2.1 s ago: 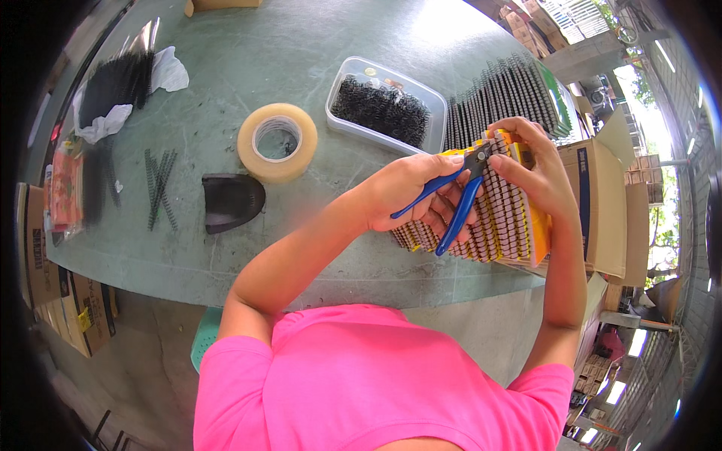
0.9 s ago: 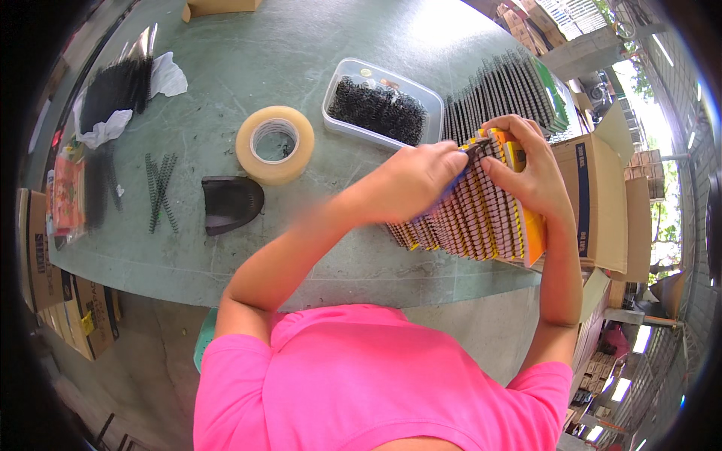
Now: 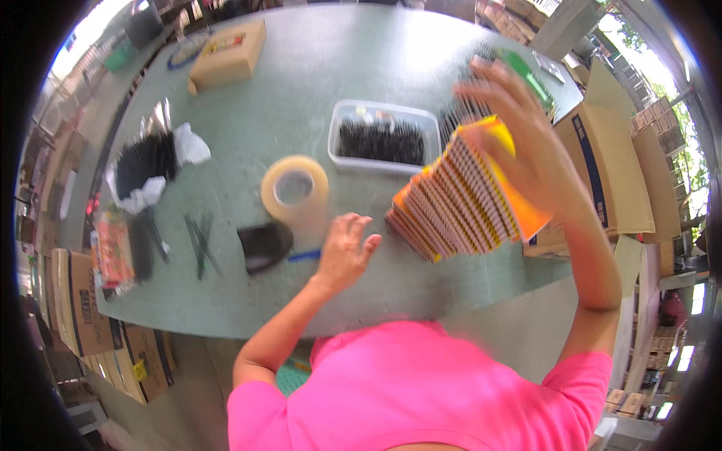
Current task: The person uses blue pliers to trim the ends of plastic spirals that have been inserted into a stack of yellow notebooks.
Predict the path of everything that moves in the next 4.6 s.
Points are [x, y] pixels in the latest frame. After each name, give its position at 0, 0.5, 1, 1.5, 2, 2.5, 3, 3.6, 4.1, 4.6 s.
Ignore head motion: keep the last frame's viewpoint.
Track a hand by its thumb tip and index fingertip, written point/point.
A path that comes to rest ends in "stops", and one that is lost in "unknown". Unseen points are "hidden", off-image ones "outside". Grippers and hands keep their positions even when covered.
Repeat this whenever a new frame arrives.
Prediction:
stack of yellow spiral notebooks: [468, 194] [478, 194] [461, 207] [477, 198] [477, 198] [479, 190] [472, 190] [488, 196] [493, 195] [499, 192]
left hand: [376, 240]/[366, 219] [413, 161]/[427, 184] [387, 230]/[386, 235] [451, 271]/[442, 258] [450, 226]/[433, 241] [453, 221]/[439, 224] [448, 243]/[436, 242] [467, 244]/[456, 246] [426, 211]/[424, 224] [461, 213]/[447, 222]
right hand: [468, 151]/[466, 109] [404, 278]/[391, 276] [469, 244]/[445, 249] [510, 180]/[477, 178] [517, 167]/[482, 166] [531, 126]/[488, 131] [518, 118]/[476, 131] [550, 202]/[512, 202] [555, 208]/[518, 207] [539, 116]/[494, 124]

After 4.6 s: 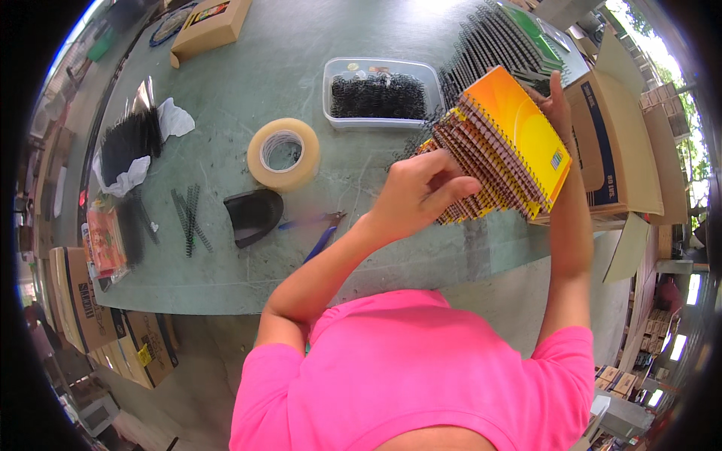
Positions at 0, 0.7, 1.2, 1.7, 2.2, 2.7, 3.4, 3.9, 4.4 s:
blue-handled pliers: [323, 228] [320, 229] [379, 209] [379, 199] [359, 183] [367, 180] [375, 182] [383, 180] [375, 180]
stack of yellow spiral notebooks: [496, 152] [471, 155] stops
left hand: [455, 174]/[440, 184] [310, 269]/[312, 226] [365, 228]/[369, 211] [370, 215]/[367, 197] [367, 197]/[360, 180] [372, 196]/[365, 181] [372, 199]/[364, 183] [374, 197]/[365, 186] [368, 195]/[360, 183]
right hand: [539, 73]/[489, 80] [473, 24]/[453, 25] [421, 52]/[447, 78] [422, 54]/[447, 84] [420, 48]/[445, 79] [431, 43]/[454, 70] [425, 45]/[450, 77] stops

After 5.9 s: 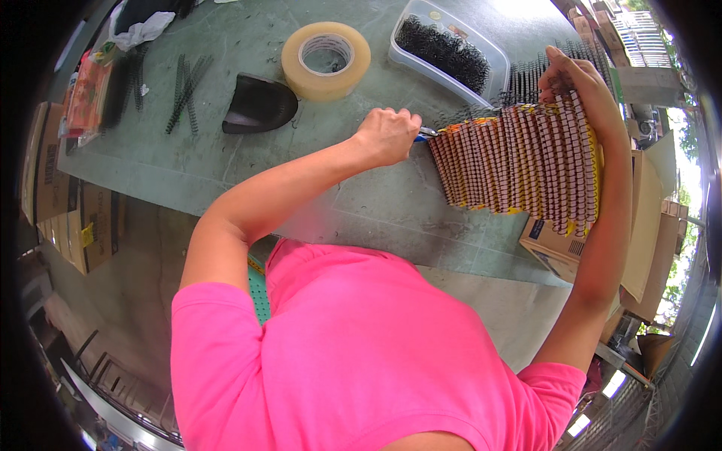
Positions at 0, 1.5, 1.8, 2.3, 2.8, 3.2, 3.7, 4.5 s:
blue-handled pliers: [417, 134] [418, 128] [430, 130] [429, 122] [428, 125] [436, 126] [444, 117] [443, 120]
left hand: [402, 140]/[401, 129] [402, 135]/[405, 121] [411, 137]/[417, 125] [408, 129]/[417, 114] [409, 131]/[416, 120] [414, 130]/[422, 120] [422, 126]/[432, 110] [419, 127]/[426, 114]

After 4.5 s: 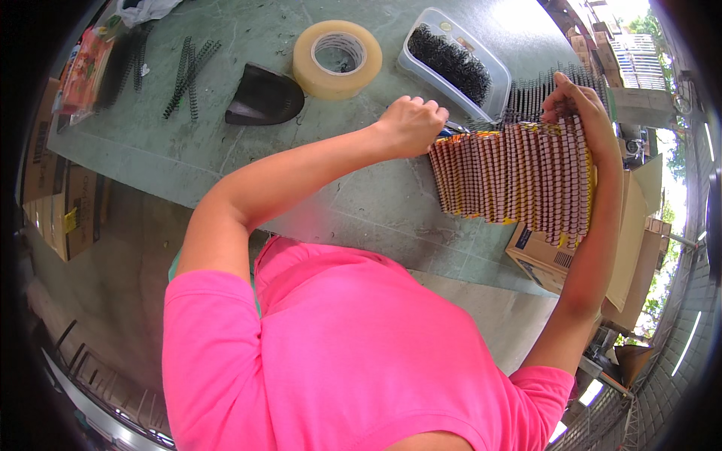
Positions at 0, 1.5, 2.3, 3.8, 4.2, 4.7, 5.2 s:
blue-handled pliers: [444, 130] [445, 133] [466, 114] [368, 184] [368, 184] [372, 176] [442, 137]
left hand: [419, 134]/[428, 122] [433, 141]/[431, 128] [465, 131]/[466, 124] [473, 136]/[478, 121] [475, 136]/[482, 129] [345, 185]/[378, 163] [428, 148]/[434, 122]

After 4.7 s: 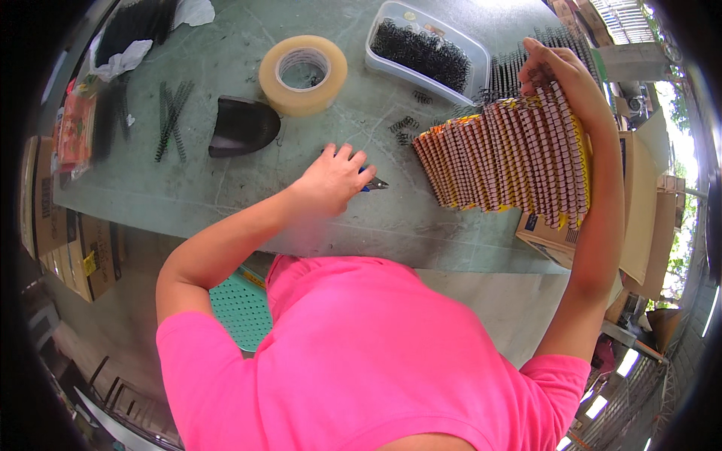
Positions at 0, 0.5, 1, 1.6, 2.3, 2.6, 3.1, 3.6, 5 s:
blue-handled pliers: [361, 183] [420, 132] [427, 130] [431, 128] [437, 123] [438, 115] [413, 122] [322, 177] [244, 185]
left hand: [338, 195]/[366, 169] [410, 145]/[412, 117] [423, 140]/[413, 120] [414, 139]/[419, 118] [418, 136]/[423, 115] [426, 121]/[432, 95] [417, 143]/[416, 121] [333, 193]/[338, 160] [403, 144]/[407, 134]

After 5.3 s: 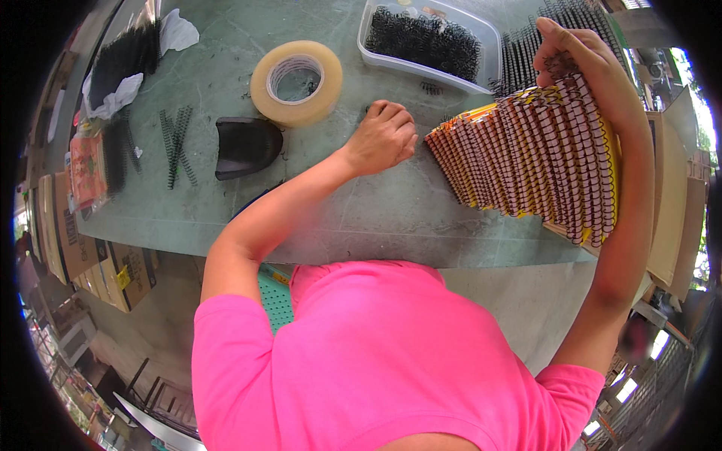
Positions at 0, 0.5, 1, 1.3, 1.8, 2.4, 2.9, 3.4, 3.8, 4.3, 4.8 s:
blue-handled pliers: [259, 197] [259, 197] [259, 197] [259, 197] [259, 197] [259, 197] [288, 197] [411, 173] [413, 176] [402, 167] [416, 172]
bunch of black spiral offcuts: [389, 116] [424, 104] [399, 124] [430, 29] hidden hidden hidden hidden hidden hidden hidden
left hand: [412, 144]/[411, 130] [430, 124]/[447, 106] [405, 137]/[398, 134] [453, 28]/[447, 19] [451, 134]/[453, 120] [390, 31]/[377, 23] [285, 219]/[276, 185] [402, 154]/[417, 168] [421, 162]/[421, 177] [399, 146]/[407, 161] [416, 152]/[419, 164]

